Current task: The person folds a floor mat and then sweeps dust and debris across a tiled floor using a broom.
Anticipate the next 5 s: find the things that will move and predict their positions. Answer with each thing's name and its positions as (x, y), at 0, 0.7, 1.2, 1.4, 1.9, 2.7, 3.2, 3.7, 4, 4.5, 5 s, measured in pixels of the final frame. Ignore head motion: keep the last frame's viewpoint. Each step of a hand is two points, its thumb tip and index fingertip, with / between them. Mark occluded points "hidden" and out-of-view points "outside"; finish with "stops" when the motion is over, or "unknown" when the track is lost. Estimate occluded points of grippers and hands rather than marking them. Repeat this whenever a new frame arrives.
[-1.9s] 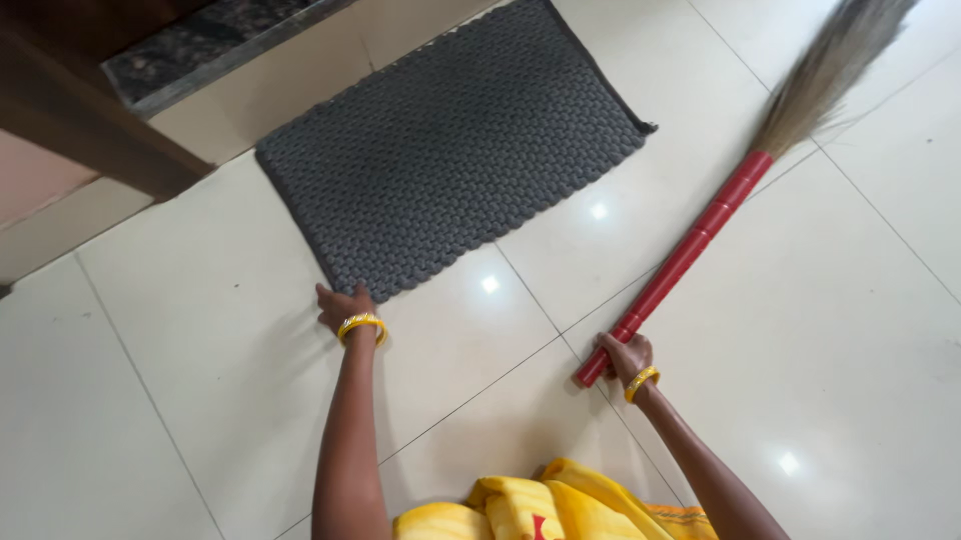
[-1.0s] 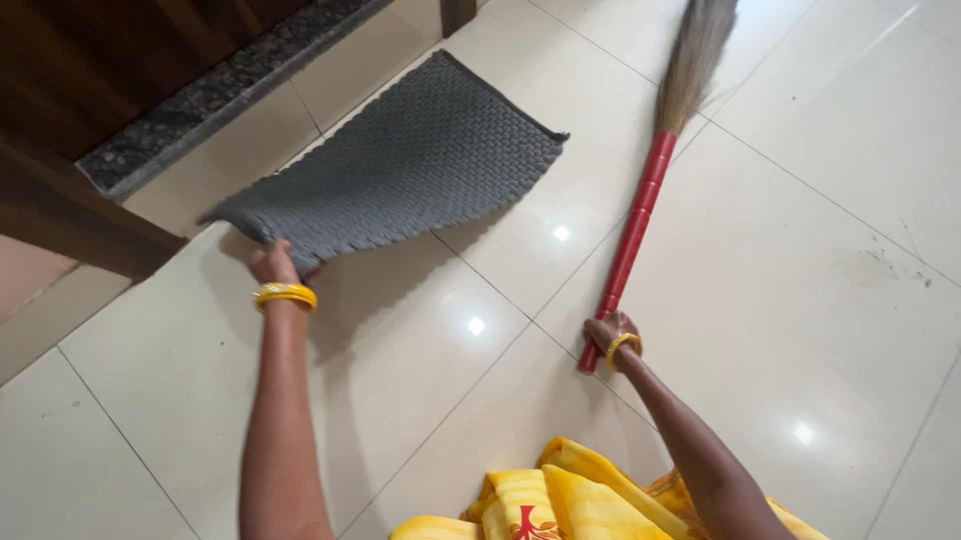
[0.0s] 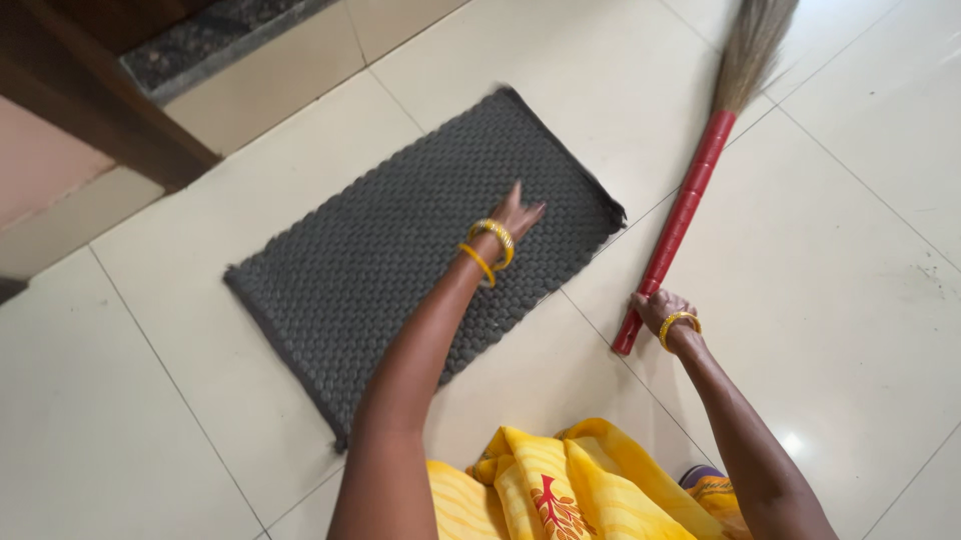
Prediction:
dark grey woven floor mat: (417, 247) (541, 249) stops
grass broom with red handle: (718, 127) (737, 145) stops
left hand: (540, 209)/(513, 187) (426, 316)/(376, 295) (426, 297)/(373, 285) (418, 302)/(377, 281) (401, 298)/(389, 284) (340, 296)/(326, 289) (302, 304)/(279, 300) (304, 268)/(304, 273) (398, 241)/(394, 242) (599, 216)/(598, 219) (655, 301)/(657, 295)
right hand: (634, 299)/(652, 314) (681, 264)/(704, 252) (698, 251)/(726, 259) (707, 245)/(731, 253) (715, 234)/(734, 241) (425, 310)/(415, 288) (431, 308)/(425, 289) (405, 296)/(405, 263) (392, 267)/(386, 241) (653, 224)/(647, 237) (925, 332)/(914, 334)

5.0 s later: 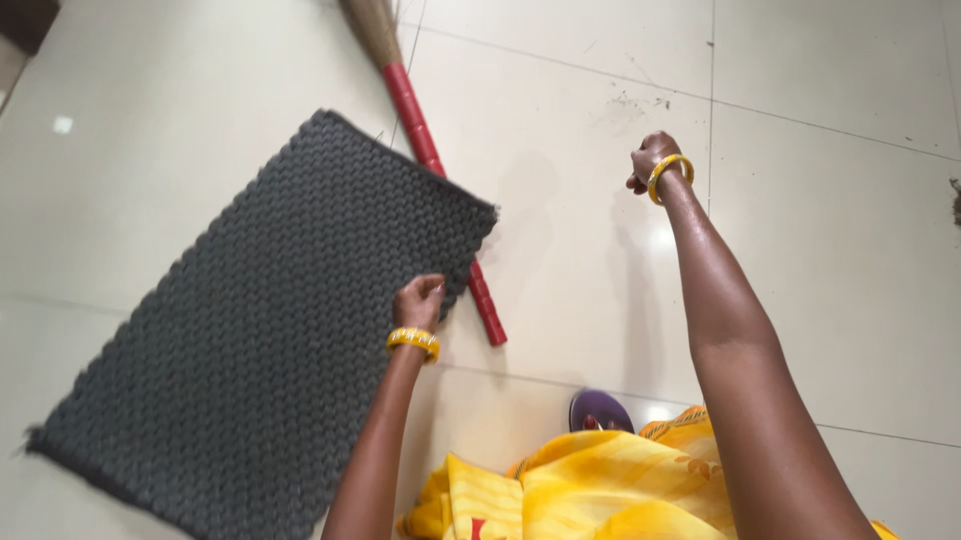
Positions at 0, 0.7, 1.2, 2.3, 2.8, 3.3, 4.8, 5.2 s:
dark grey woven floor mat: (270, 337) (270, 337) (286, 337) (186, 391) (241, 383) (238, 382) (250, 367) (206, 345)
grass broom with red handle: (399, 79) (399, 79) (399, 79) (399, 79) (399, 79) (399, 79) (440, 121) (433, 185)
left hand: (438, 288)/(439, 280) (389, 280)/(383, 265) (214, 488)/(130, 497) outside (117, 492)/(109, 500) (187, 420)/(214, 410) (203, 405)/(194, 400) (172, 382)/(155, 379)
right hand: (639, 159)/(634, 166) (598, 125)/(607, 100) (433, 198)/(450, 188) (328, 250)/(313, 237) (354, 265)/(362, 259) (253, 455)/(253, 446) (525, 250)/(531, 228) (489, 260)/(510, 245)

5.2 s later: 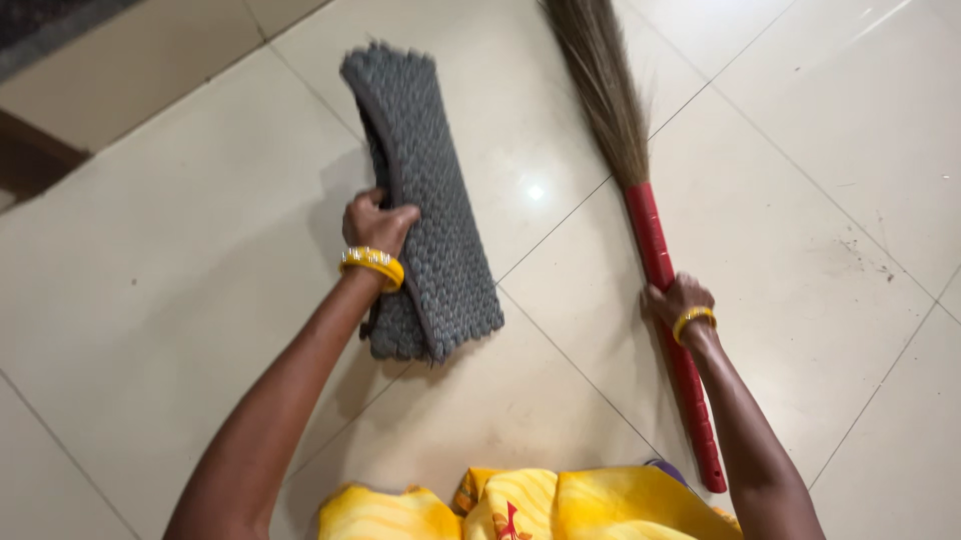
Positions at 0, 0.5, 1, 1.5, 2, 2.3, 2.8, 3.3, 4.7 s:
dark grey woven floor mat: (425, 202) (417, 181) (408, 156) (387, 137) (367, 163) (435, 151) (415, 166) (428, 151) (474, 186)
grass broom with red handle: (641, 202) (610, 208) (448, 436) (442, 279) (591, 268) (481, 354) (513, 257) (566, 387) (635, 216)
right hand: (647, 291)/(673, 291) (633, 290)/(646, 278) (539, 415)/(532, 397) (512, 313)/(519, 299) (630, 336)/(642, 324) (558, 390)/(562, 370) (559, 319)/(569, 305) (627, 419)/(637, 403) (646, 281)/(656, 277)

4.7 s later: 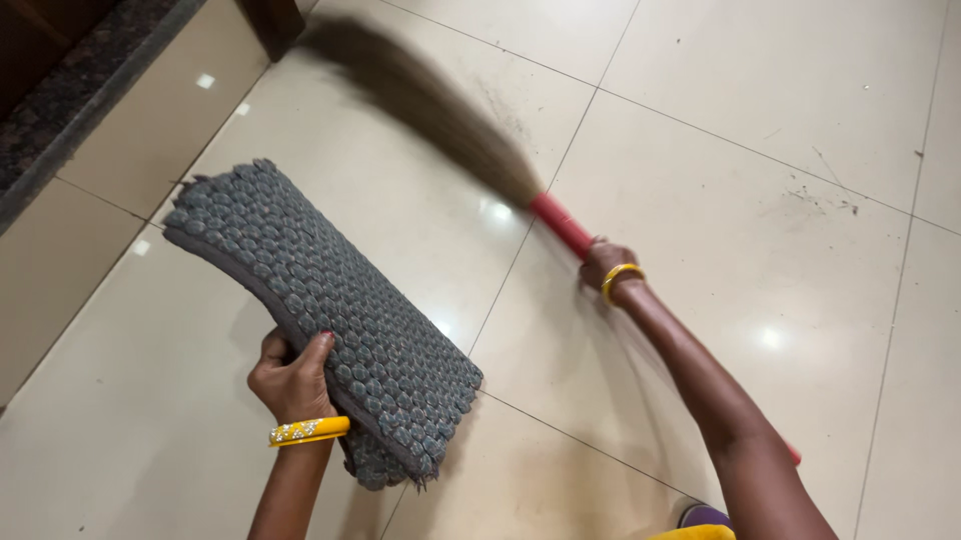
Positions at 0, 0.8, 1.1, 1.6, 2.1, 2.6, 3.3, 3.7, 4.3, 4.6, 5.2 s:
dark grey woven floor mat: (338, 315) (386, 313) (359, 465) (380, 443) (357, 435) (354, 436) (401, 395) (287, 172) (184, 308) (164, 315) (185, 314)
grass broom with red handle: (547, 208) (645, 248) (666, 209) (639, 266) stops
left hand: (327, 336)/(308, 321) (361, 336)/(345, 322) (335, 453)/(317, 436) (343, 461)/(344, 457) (351, 454)/(334, 451) (348, 463)/(334, 446) (275, 488)/(265, 472) (292, 315)/(289, 282) (176, 539)/(171, 523) outside outside
right hand: (593, 268)/(601, 255) (684, 298)/(709, 291) (684, 297)/(702, 284) (574, 374)/(589, 337) (370, 459)/(373, 429) (386, 459)/(383, 442) (465, 191)/(449, 178) outside (176, 489)/(180, 472) (149, 538)/(153, 485) (222, 532)/(219, 507)

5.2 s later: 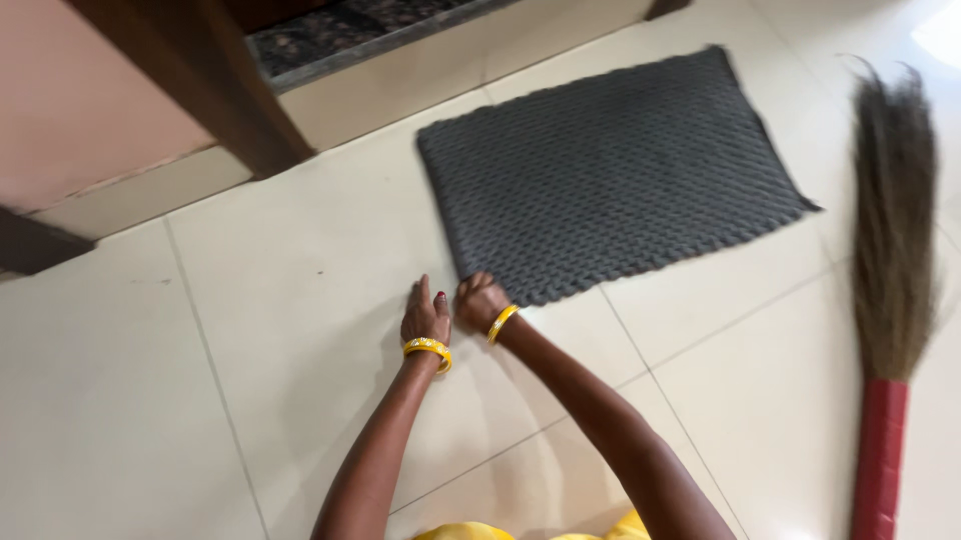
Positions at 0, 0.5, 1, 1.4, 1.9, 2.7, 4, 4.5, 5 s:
dark grey woven floor mat: (608, 172) (571, 190) (565, 196) (567, 198) (574, 192) stops
grass broom with red handle: (884, 390) (884, 390) (884, 390) (884, 390) (881, 393) (839, 272) (896, 232) outside outside
left hand: (445, 296)/(427, 274) (511, 342)/(509, 304) (515, 342)/(528, 299) (519, 349)/(532, 298) (607, 389)/(627, 358) (641, 438)/(648, 381) (819, 529)/(781, 479) outside unknown
right hand: (463, 304)/(471, 290) (556, 351)/(552, 338) (616, 283)/(645, 266) (755, 374)/(787, 362) outside/(861, 533) (781, 382)/(797, 380) (808, 332)/(807, 338) outside unknown

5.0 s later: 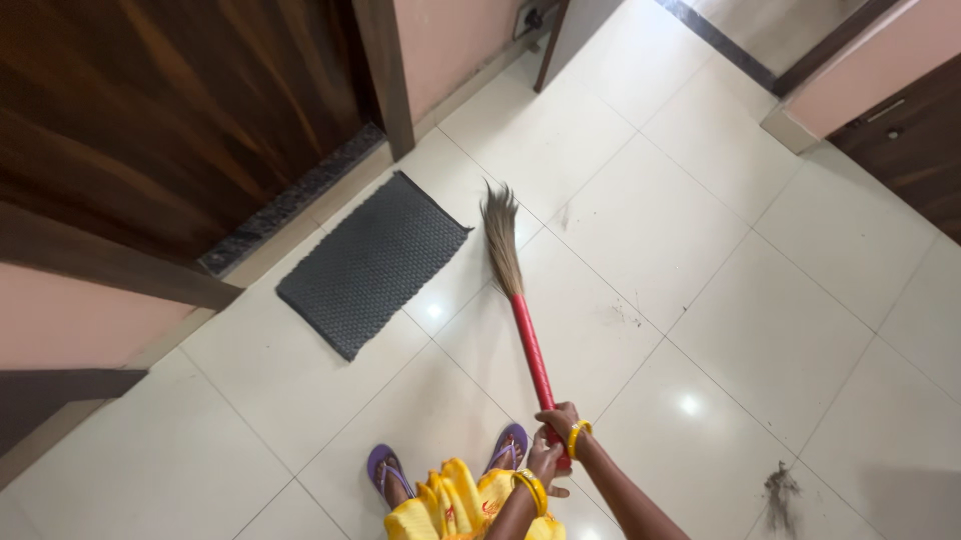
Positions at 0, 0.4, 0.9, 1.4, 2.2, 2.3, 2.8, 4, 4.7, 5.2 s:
grass broom with red handle: (520, 306) (533, 338) (470, 413) (566, 482) (592, 533) (598, 509) (591, 516) (557, 332) (572, 223) (507, 152)
left hand: (562, 430)/(546, 421) (573, 456)/(558, 441) outside/(535, 535) outside outside outside outside (511, 445)/(511, 439) (553, 324)/(550, 319) (509, 266)/(509, 264)
right hand: (534, 415)/(539, 418) (562, 449)/(567, 451) outside outside outside outside outside (544, 440)/(556, 435) (573, 314)/(579, 319) (491, 282)/(503, 280)

